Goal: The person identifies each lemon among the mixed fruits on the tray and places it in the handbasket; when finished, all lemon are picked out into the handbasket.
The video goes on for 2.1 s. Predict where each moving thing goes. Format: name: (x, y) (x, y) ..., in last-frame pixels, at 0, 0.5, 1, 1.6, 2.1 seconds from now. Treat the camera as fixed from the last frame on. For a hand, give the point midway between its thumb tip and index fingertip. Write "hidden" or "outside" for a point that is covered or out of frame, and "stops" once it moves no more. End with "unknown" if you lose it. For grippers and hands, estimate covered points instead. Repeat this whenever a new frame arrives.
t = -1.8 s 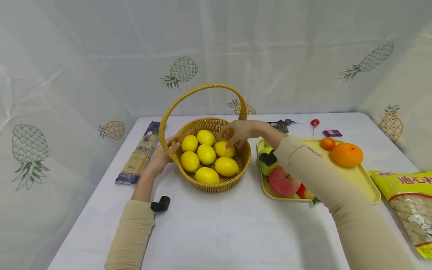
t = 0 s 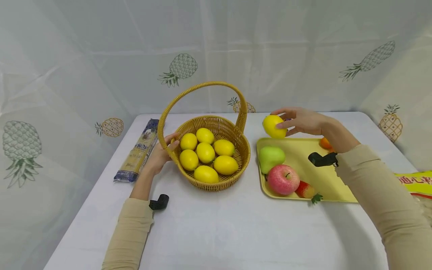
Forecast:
yellow lemon: (274, 126) (225, 139) (217, 131) (222, 136) (222, 136)
right hand: (276, 122) (224, 134) (213, 129) (217, 133) (223, 138)

